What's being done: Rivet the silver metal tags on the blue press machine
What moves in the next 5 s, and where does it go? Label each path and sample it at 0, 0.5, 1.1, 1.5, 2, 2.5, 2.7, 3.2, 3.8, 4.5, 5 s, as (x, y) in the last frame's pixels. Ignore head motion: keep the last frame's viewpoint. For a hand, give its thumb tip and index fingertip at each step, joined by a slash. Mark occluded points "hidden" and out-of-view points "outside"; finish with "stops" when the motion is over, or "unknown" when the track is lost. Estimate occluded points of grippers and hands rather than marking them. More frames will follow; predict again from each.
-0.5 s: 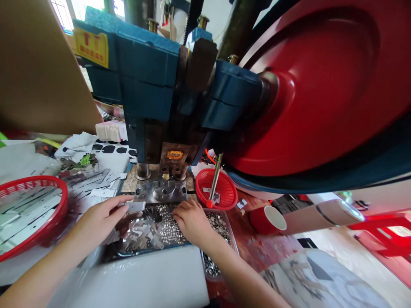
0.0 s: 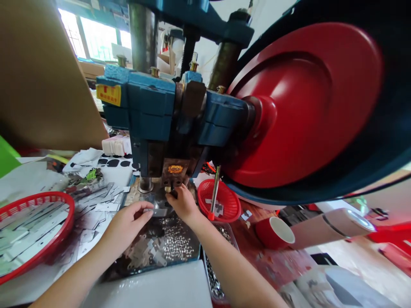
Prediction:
silver metal tag: (159, 211) (167, 192) (165, 197) (165, 197) (165, 197) (162, 198) (162, 197) (166, 194) (166, 194) (165, 196) (204, 189)
left hand: (152, 210)/(153, 208) (163, 192)/(164, 189) (157, 223)/(158, 222) (157, 243)/(154, 246) (149, 237)/(153, 229) (142, 226)/(149, 222) (140, 218)/(143, 214) (161, 191)/(162, 192) (159, 191)/(159, 190) (128, 187)/(130, 183) (128, 218)/(122, 217)
right hand: (168, 193)/(166, 193) (174, 194)/(172, 191) (183, 207)/(178, 208) (188, 210)/(183, 209) (184, 214)/(181, 215) (168, 195)/(167, 197) (166, 203)/(164, 199) (178, 201)/(165, 195) (178, 200)/(171, 194) (189, 195)/(186, 191) (206, 197)/(204, 193)

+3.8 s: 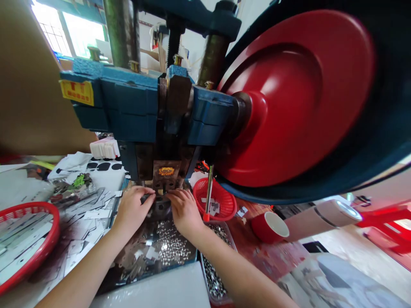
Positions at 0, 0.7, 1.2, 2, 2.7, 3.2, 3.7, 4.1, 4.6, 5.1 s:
silver metal tag: (161, 197) (159, 199) (199, 190) hidden hidden hidden hidden hidden hidden hidden
silver metal tag: hidden hidden (122, 221) (142, 210) (161, 200) (166, 194) (160, 199) (160, 199) (157, 200) (161, 198)
left hand: (153, 193)/(153, 193) (120, 192)/(122, 187) (122, 224)/(115, 223) unknown
right hand: (173, 202)/(166, 197) (183, 197)/(181, 192) (202, 197)/(199, 193) (175, 205)/(171, 209) (168, 196)/(166, 197) (179, 192)/(175, 190) (176, 214)/(175, 207) (178, 211)/(175, 214) (159, 201)/(158, 200) (168, 203)/(163, 198)

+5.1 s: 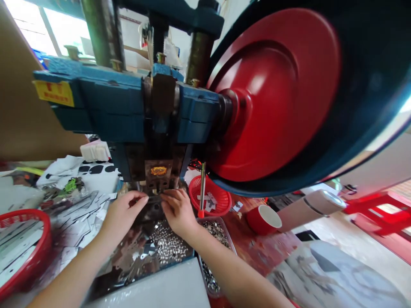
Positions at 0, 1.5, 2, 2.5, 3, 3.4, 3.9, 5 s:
silver metal tag: (155, 198) (154, 198) (153, 199) (198, 200) hidden hidden hidden hidden
silver metal tag: hidden hidden hidden hidden (107, 239) (119, 229) (120, 232) (132, 225)
left hand: (146, 196)/(145, 197) (136, 200)/(136, 197) (112, 240)/(117, 235) (102, 240)/(108, 234) (106, 237)/(107, 236) (118, 232)/(123, 219) (122, 231)/(126, 226) (126, 223)/(129, 216)
right hand: (163, 202)/(157, 197) (206, 207)/(194, 203) (162, 195)/(163, 192) (201, 199)/(203, 194) (163, 224)/(160, 227) (157, 228)/(156, 228) stops

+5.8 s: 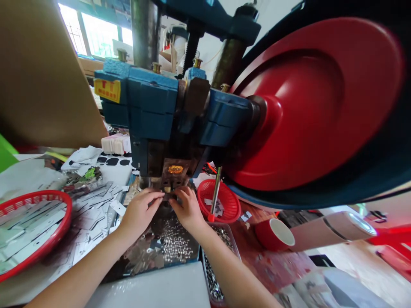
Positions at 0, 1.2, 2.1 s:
small red plastic basket: (218, 201) (218, 201) (236, 213)
left hand: (162, 197)/(165, 195) (151, 237)/(151, 236) (176, 261)/(178, 261)
right hand: (171, 199)/(169, 194) (188, 216)/(183, 216) (261, 218)/(252, 212)

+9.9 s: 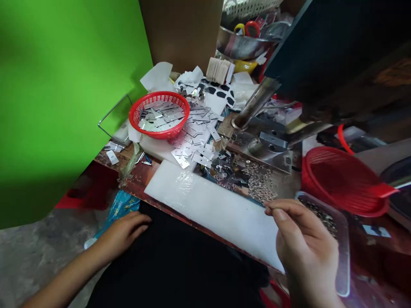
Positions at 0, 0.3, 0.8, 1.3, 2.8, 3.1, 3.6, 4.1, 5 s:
left hand: (145, 224)/(151, 221) (152, 222)/(156, 227) unknown
right hand: (274, 209)/(270, 208) (275, 212)/(271, 212) (313, 185)/(302, 182) (301, 166)/(296, 169) (281, 140)/(279, 136) (280, 143)/(280, 135) (291, 143)/(285, 135) (284, 144)/(281, 135) (290, 140)/(284, 133)

